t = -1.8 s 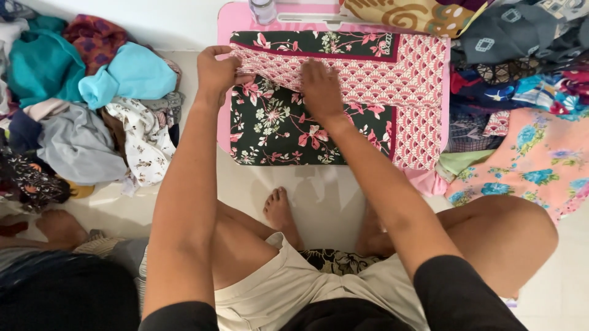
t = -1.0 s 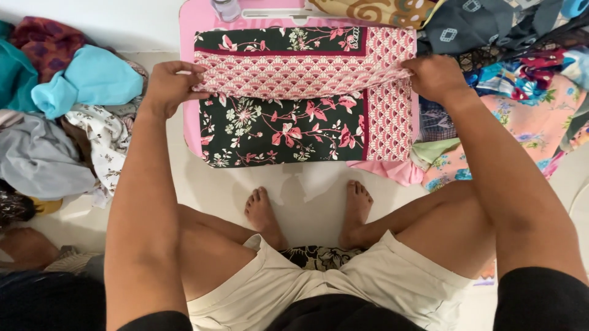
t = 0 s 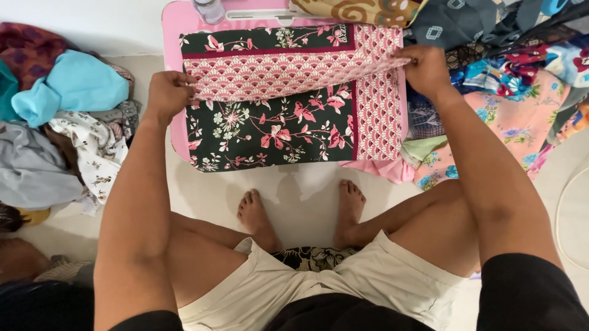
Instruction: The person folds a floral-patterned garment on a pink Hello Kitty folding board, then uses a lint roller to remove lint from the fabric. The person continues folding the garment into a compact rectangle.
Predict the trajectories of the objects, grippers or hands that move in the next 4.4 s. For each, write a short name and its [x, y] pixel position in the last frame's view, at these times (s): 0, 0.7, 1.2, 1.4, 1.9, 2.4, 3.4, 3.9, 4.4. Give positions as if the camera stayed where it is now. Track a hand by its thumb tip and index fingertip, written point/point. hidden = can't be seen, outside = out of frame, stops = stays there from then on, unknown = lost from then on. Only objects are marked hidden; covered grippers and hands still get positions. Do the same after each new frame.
dark floral cloth with pink patterned border: [294, 96] [292, 93] [297, 90] [299, 88] [300, 85] [303, 86] [304, 88] [311, 95] [307, 75]
left hand: [192, 90]/[197, 85] [180, 96]/[183, 89] [187, 86]/[170, 71] [191, 99]/[158, 85] [216, 144]/[206, 144] [198, 144]/[179, 122] [204, 165]/[207, 154] [198, 153]/[202, 156] [186, 44]/[189, 64]
right hand: [403, 61]/[392, 51] [403, 76]/[391, 67] [415, 94]/[398, 61] [398, 105]/[417, 112] [395, 127]/[403, 128] [411, 123]/[409, 114] [406, 147]/[403, 136] [422, 143]/[421, 138] [412, 39]/[425, 53]

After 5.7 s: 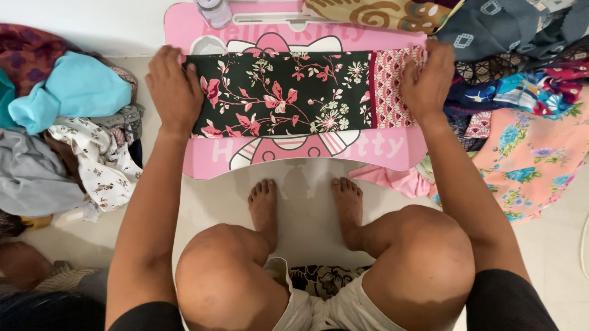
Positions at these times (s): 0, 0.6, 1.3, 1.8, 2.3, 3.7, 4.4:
lint roller with blue handle: hidden hidden hidden hidden hidden outside [355, 70]
left hand: [189, 66]/[180, 51] [183, 65]/[188, 59] [240, 107]/[222, 74] [223, 115]/[197, 85] [245, 133]/[229, 101] [230, 124]/[206, 84] [235, 122]/[210, 88]
right hand: [414, 57]/[424, 48] [416, 58]/[407, 57] [356, 94]/[374, 59] [374, 97]/[396, 63] [356, 119]/[371, 83] outside [376, 82]/[373, 64]

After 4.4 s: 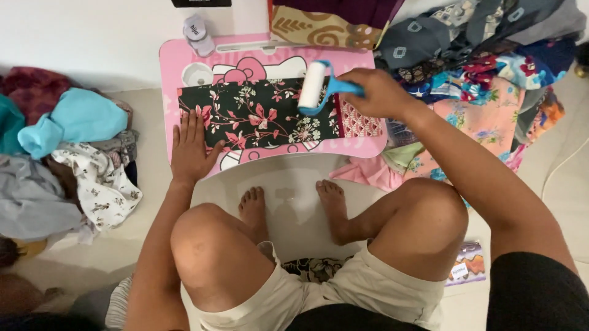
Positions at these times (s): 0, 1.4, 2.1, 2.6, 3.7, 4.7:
lint roller with blue handle: [324, 87] [217, 119] [315, 117] [242, 132] [278, 120] [364, 98]
left hand: [226, 142]/[202, 116] [193, 148]/[164, 125] [190, 143]/[184, 128] [187, 141]/[184, 129] [177, 143]/[167, 130] [181, 142]/[180, 131]
right hand: [343, 95]/[338, 81] [233, 120]/[228, 111] [335, 120]/[331, 110] [259, 136]/[253, 128] [296, 130]/[294, 119] [381, 98]/[375, 86]

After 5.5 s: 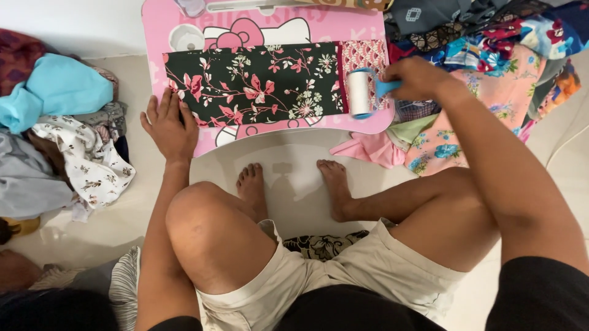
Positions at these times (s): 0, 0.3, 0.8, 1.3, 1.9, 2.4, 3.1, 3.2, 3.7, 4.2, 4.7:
lint roller with blue handle: [369, 91] [360, 82] [213, 102] [223, 83] [282, 68] [377, 61] [388, 85] [387, 87] [255, 99] [201, 107] [200, 87]
left hand: [185, 105]/[177, 94] [166, 106]/[167, 95] [148, 121]/[150, 102] [188, 122]/[185, 99] [187, 117]/[188, 104] [190, 114]/[192, 102] [191, 115]/[193, 103] [193, 117]/[193, 105] [159, 122]/[160, 108] [149, 121]/[150, 107] [168, 116]/[162, 106]
right hand: [390, 97]/[383, 86] [382, 86]/[378, 73] [231, 107]/[220, 94] [239, 85]/[230, 71] [299, 71]/[291, 55] [395, 66]/[392, 51] [408, 90]/[405, 78] [409, 92]/[405, 79] [273, 105]/[265, 94] [217, 120]/[206, 102] [193, 104]/[199, 92]

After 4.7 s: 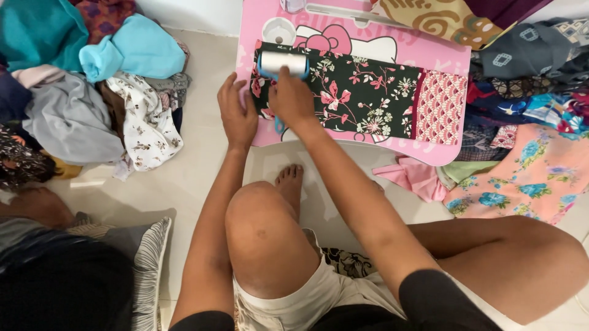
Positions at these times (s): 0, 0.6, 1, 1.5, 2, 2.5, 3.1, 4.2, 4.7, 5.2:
lint roller with blue handle: [283, 73] [317, 101] [337, 109] [352, 76] [377, 94] [404, 123] [436, 130] [326, 77] [387, 98] [408, 111]
left hand: [247, 92]/[245, 82] [253, 101]/[259, 93] [268, 98]/[258, 93] [269, 98]/[258, 93] [269, 98]/[258, 93] [267, 97]/[257, 92] [267, 98]/[257, 92] [257, 98]/[252, 97] [255, 98]/[251, 97] [248, 93]/[248, 98]
right hand: [271, 87]/[279, 77] [307, 114]/[317, 104] [329, 123]/[339, 110] [343, 88]/[353, 76] [368, 106]/[376, 95] [397, 135]/[406, 125] [430, 137]/[438, 130] [339, 84]/[337, 70] [405, 110]/[403, 97] [428, 120]/[429, 106]

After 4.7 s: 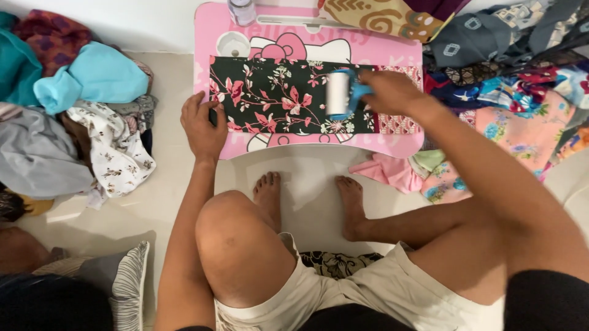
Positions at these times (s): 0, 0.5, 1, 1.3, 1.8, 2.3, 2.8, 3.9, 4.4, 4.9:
lint roller with blue handle: [347, 92] [369, 102] [255, 107] [366, 99] [359, 91] [246, 86] [403, 83] outside outside outside
left hand: [221, 106]/[217, 106] [213, 102]/[214, 107] [214, 113]/[212, 106] [215, 114]/[212, 105] [214, 113]/[209, 98] [211, 116]/[206, 98] [206, 115]/[206, 94] [209, 98]/[206, 86] [209, 94]/[200, 85] [232, 76]/[218, 42]
right hand: [364, 101]/[362, 89] [388, 109]/[388, 95] [274, 113]/[268, 99] [385, 106]/[378, 92] [377, 100]/[377, 86] [262, 92]/[259, 79] [422, 87]/[417, 70] outside outside [410, 82]/[408, 58]

